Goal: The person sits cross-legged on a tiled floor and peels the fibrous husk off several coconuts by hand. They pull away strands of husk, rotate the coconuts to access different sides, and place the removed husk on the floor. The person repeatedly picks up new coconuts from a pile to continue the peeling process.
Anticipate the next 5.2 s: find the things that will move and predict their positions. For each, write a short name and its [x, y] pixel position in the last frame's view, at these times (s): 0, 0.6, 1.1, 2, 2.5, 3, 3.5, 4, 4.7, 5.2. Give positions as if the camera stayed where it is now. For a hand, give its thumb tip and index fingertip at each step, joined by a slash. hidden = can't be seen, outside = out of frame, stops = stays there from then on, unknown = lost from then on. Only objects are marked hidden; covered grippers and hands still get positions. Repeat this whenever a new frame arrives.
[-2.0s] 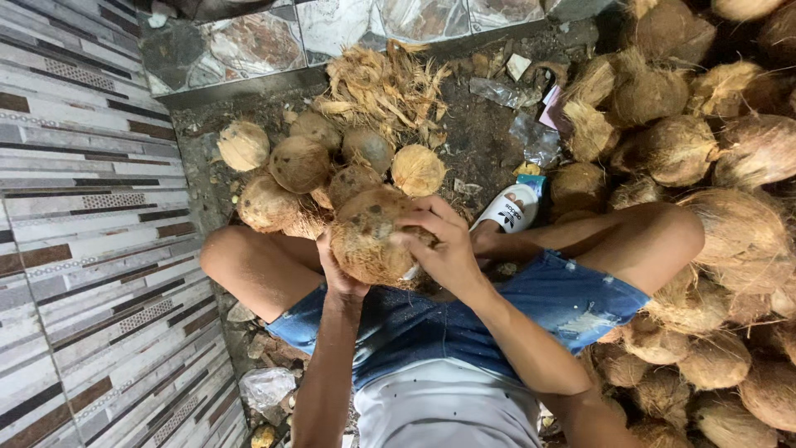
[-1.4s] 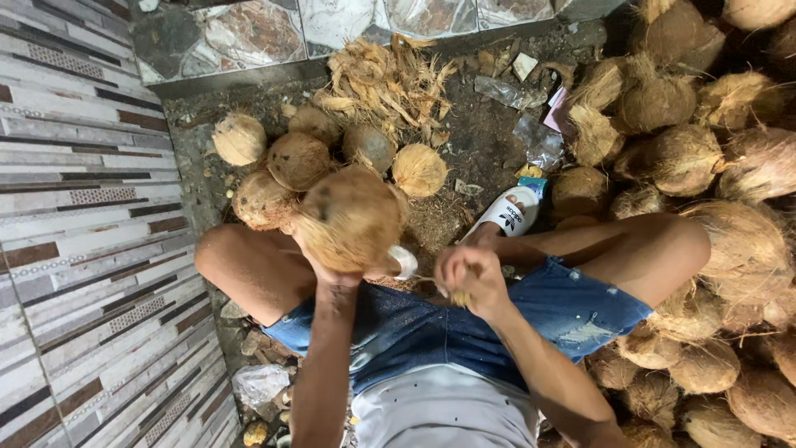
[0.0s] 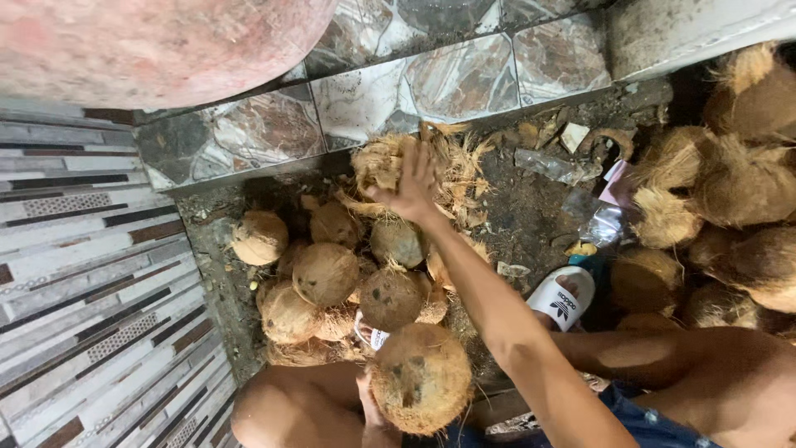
round peeled coconut: [420, 378] [414, 355] [407, 413] outside outside [576, 190] [576, 190] [576, 190] [577, 173] [553, 234]
left hand: [376, 367]/[389, 356] [374, 361]/[385, 356] [352, 404]/[378, 378] outside outside/[469, 444] [531, 338]/[514, 319] [465, 317]/[457, 305] [438, 289]/[430, 280] [574, 195]/[539, 189] [519, 237]/[498, 230]
right hand: [363, 195]/[409, 143] [358, 218]/[385, 157] [379, 240]/[407, 168] outside outside [553, 333]/[569, 314] [495, 245]/[498, 245] [417, 212]/[440, 171] [545, 194]/[607, 165] [530, 229]/[598, 212]

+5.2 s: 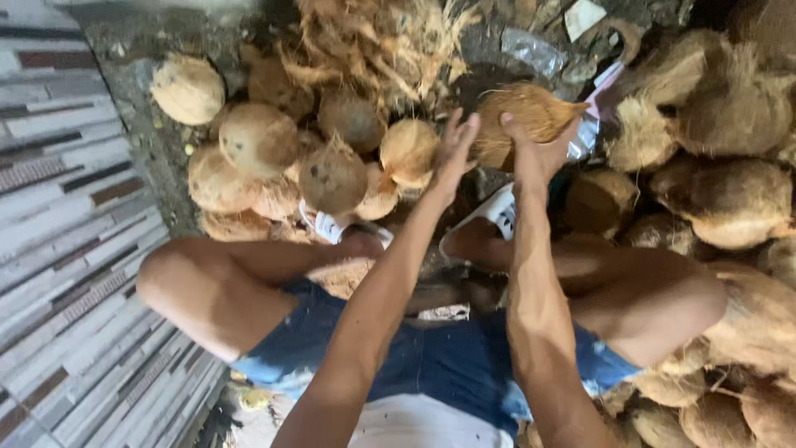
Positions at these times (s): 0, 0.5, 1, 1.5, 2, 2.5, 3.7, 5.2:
round peeled coconut: [520, 122] [352, 273] [211, 298] [248, 273] [259, 280] [276, 275] hidden hidden
coconut with fibrous tuft: [765, 25] [765, 25] [765, 25] [765, 25] [765, 25] [765, 25] [765, 25] outside
left hand: [481, 118]/[464, 115] [352, 235]/[343, 227] [246, 237]/[236, 225] [280, 237]/[256, 233] [276, 259]/[269, 254] [308, 252]/[285, 253] [446, 192]/[430, 162] outside
right hand: [500, 120]/[579, 112] [333, 271]/[403, 203] [216, 295]/[278, 234] [244, 262]/[286, 242] [262, 291]/[286, 269] [273, 288]/[297, 255] [558, 232]/[563, 179] outside

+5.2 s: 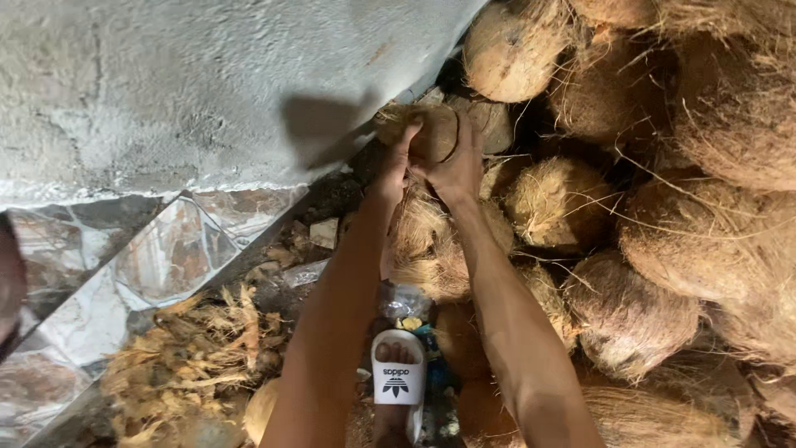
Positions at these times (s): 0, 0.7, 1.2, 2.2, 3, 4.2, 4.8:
coconut with fibrous tuft: [427, 131] [458, 219] outside hidden outside outside outside
left hand: [427, 123]/[395, 146] [438, 214]/[385, 190] outside outside outside outside outside
right hand: [407, 168]/[459, 111] [409, 196]/[473, 134] [477, 417]/[384, 357] outside outside outside outside

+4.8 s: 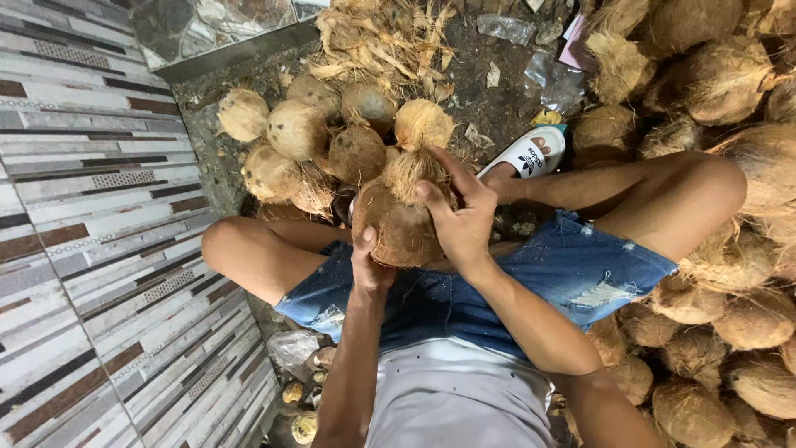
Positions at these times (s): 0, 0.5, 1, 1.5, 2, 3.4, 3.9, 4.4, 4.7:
coconut with fibrous tuft: [402, 218] [407, 222] [395, 218] [400, 219] [401, 221] [396, 219] [389, 211] [389, 201] [386, 203]
left hand: [365, 227]/[371, 186] [364, 215]/[389, 198] [352, 209]/[376, 188] [358, 218]/[379, 194] [352, 212]/[374, 191] [349, 208]/[369, 184] [342, 215]/[366, 186] [337, 199]/[373, 177] [337, 194]/[356, 170]
right hand: [425, 187]/[437, 152] [446, 167]/[433, 167] [416, 190]/[419, 189] [443, 181]/[441, 207] [436, 158]/[424, 160] [414, 157]/[406, 164] [437, 147]/[422, 150] [448, 135]/[437, 151] [455, 153]/[436, 168]

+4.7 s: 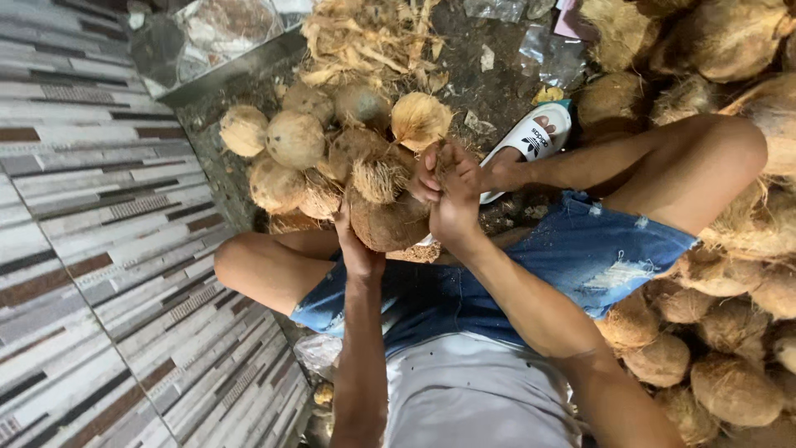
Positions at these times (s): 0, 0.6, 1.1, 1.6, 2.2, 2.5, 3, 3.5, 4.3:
long strip of husk fiber: [444, 159] hidden hidden [447, 152] [453, 141] [452, 155] [503, 152] [431, 153] [490, 135]
left hand: [337, 204]/[355, 177] [381, 208]/[349, 214] [381, 227]/[350, 235] [345, 198]/[342, 214] [345, 204]/[347, 229] [327, 196]/[348, 218] [317, 190]/[361, 177] [326, 185]/[362, 174] [332, 187]/[372, 169]
right hand: [448, 152]/[430, 169] [405, 208]/[397, 211] [375, 230]/[368, 202] [443, 183]/[437, 160] [468, 161]/[443, 174] [454, 172]/[433, 168] [485, 141]/[471, 163] [404, 197]/[397, 189] [451, 173]/[437, 179]

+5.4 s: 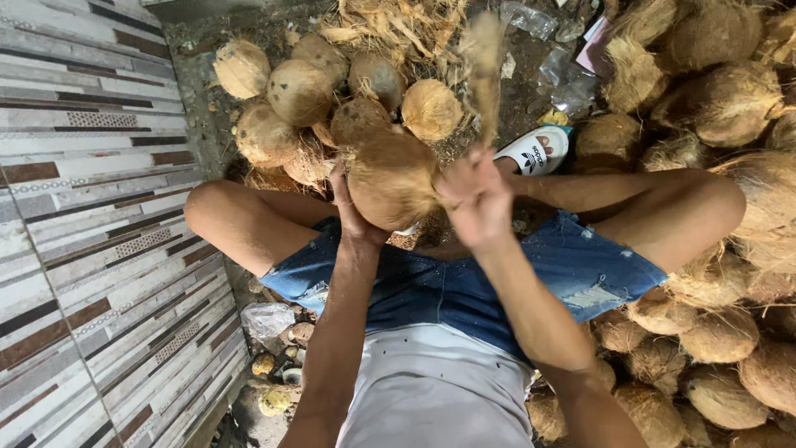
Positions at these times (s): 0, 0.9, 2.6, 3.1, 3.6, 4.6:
coconut with fibrous tuft: [392, 180] [341, 153] [354, 125] [360, 137] [453, 208] [423, 243]
long strip of husk fiber: [485, 87] [488, 66] hidden hidden hidden hidden
left hand: [338, 157]/[380, 146] [287, 111]/[315, 122] [309, 108]/[321, 123] [312, 91]/[327, 116] [349, 185]/[404, 150] [380, 174]/[434, 172]
right hand: [489, 161]/[474, 154] [510, 131]/[506, 111] [380, 18]/outside [405, 129]/[399, 106] [509, 196]/[472, 179] [429, 295]/[399, 246]

